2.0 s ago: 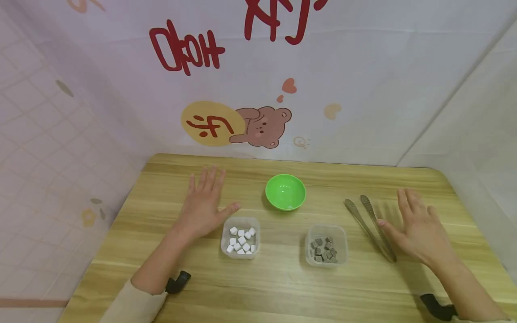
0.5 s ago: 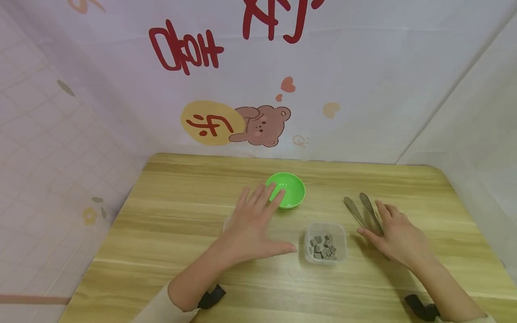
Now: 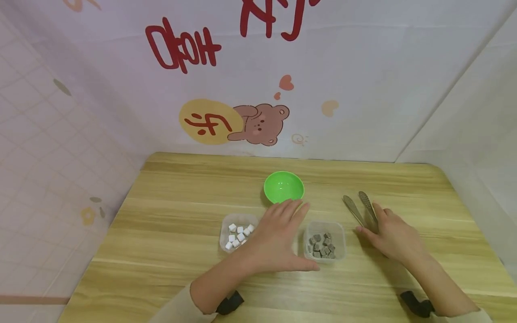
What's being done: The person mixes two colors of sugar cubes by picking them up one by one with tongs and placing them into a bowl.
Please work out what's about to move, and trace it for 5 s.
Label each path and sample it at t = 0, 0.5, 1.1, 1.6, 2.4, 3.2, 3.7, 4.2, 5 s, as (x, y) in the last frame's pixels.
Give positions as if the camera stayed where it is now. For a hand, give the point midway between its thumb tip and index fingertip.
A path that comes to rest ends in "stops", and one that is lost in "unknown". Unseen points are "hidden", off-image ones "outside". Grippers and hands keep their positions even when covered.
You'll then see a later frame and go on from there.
metal tongs: (365, 218) (365, 217) (366, 218) (371, 216) (381, 214) (386, 215) (394, 213) (404, 216) (401, 228)
clear plastic tub of brown sugar cubes: (324, 241) (324, 241) (326, 242) (330, 243) (337, 243) (337, 244) (339, 243) stops
left hand: (315, 235) (320, 239) (316, 246) (320, 245) (331, 242) (323, 243) (328, 245) stops
right hand: (367, 217) (372, 221) (372, 223) (378, 222) (389, 221) (393, 222) (400, 220) (413, 223) (411, 233)

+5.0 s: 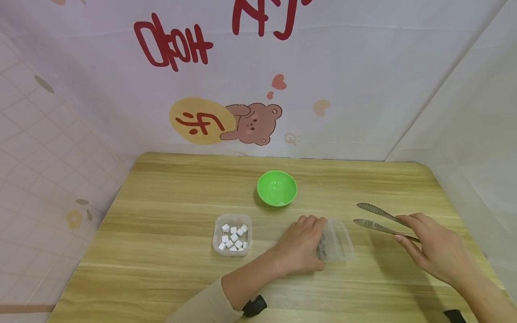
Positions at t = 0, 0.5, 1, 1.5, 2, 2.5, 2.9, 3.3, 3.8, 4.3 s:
metal tongs: (393, 225) (387, 232) (372, 234) (356, 235) (350, 236) (351, 234) (366, 231) (380, 223) (352, 191) (319, 183)
brown sugar cube: hidden hidden hidden hidden hidden hidden (335, 233) (343, 221) (318, 189) (291, 185)
right hand: (401, 230) (396, 238) (381, 236) (367, 236) (360, 237) (362, 236) (381, 233) (395, 226) (364, 194) (329, 185)

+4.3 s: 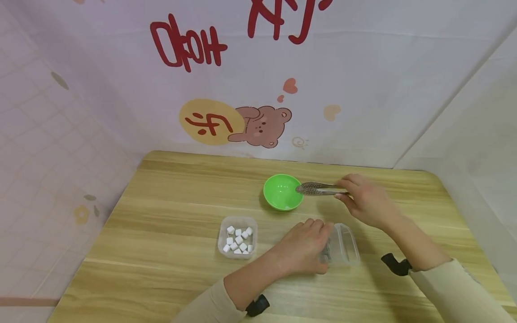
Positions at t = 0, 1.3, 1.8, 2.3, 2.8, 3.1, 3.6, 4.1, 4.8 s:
metal tongs: (327, 189) (389, 221) (387, 238) (366, 248) (363, 250) (362, 250) (362, 252) (363, 251) (382, 244)
brown sugar cube: (298, 189) (282, 199) stops
right hand: (337, 191) (397, 223) (397, 241) (377, 252) (375, 255) (376, 256) (373, 259) (374, 257) (395, 251)

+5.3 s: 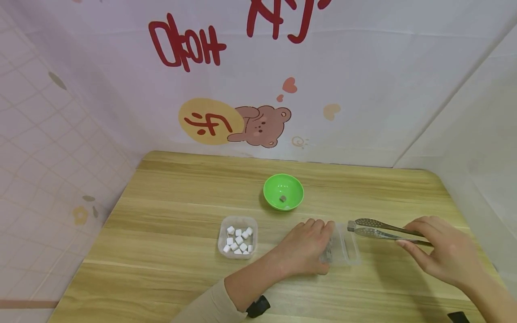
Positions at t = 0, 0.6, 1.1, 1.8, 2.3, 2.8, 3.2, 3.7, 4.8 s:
metal tongs: (393, 232) (355, 198) (322, 191) (351, 192) (384, 210) (390, 233) (377, 242) (361, 244) (371, 242)
pair of brown sugar cubes: (351, 226) (319, 194) (292, 191) (277, 194) stops
right hand: (406, 239) (366, 203) (332, 194) (359, 196) (394, 215) (403, 239) (387, 247) (373, 250) (387, 249)

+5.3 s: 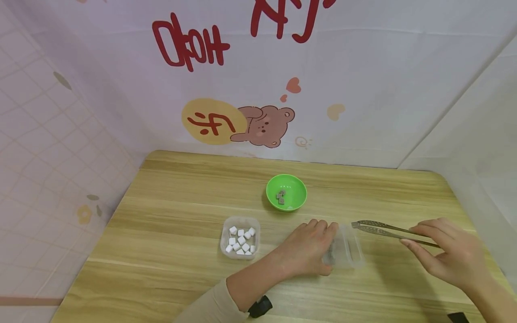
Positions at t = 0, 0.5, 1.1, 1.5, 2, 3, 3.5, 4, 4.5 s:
metal tongs: (394, 232) (370, 205) (327, 192) (342, 192) (373, 200) (395, 240) (381, 247) (367, 247) (365, 246)
brown sugar cube: (355, 225) (332, 197) (295, 192) (288, 199) stops
right hand: (412, 241) (383, 210) (338, 195) (351, 196) (384, 205) (408, 247) (389, 253) (380, 254) (379, 252)

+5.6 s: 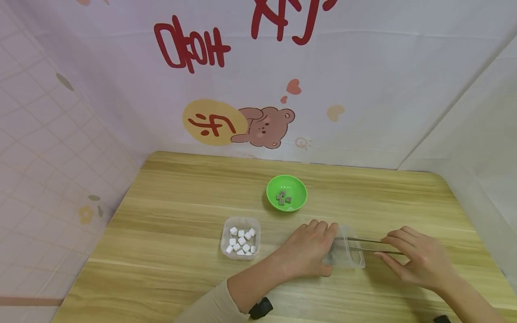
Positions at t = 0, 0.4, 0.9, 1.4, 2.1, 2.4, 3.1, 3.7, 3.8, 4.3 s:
metal tongs: (371, 246) (386, 243) (390, 223) (350, 195) (350, 194) (372, 201) (397, 231) (385, 249) (381, 250) (369, 252)
brown sugar cube: hidden (349, 236) (350, 214) (315, 190) (284, 197) stops
right hand: (383, 253) (404, 251) (405, 230) (361, 200) (359, 199) (381, 203) (410, 237) (394, 254) (390, 257) (381, 259)

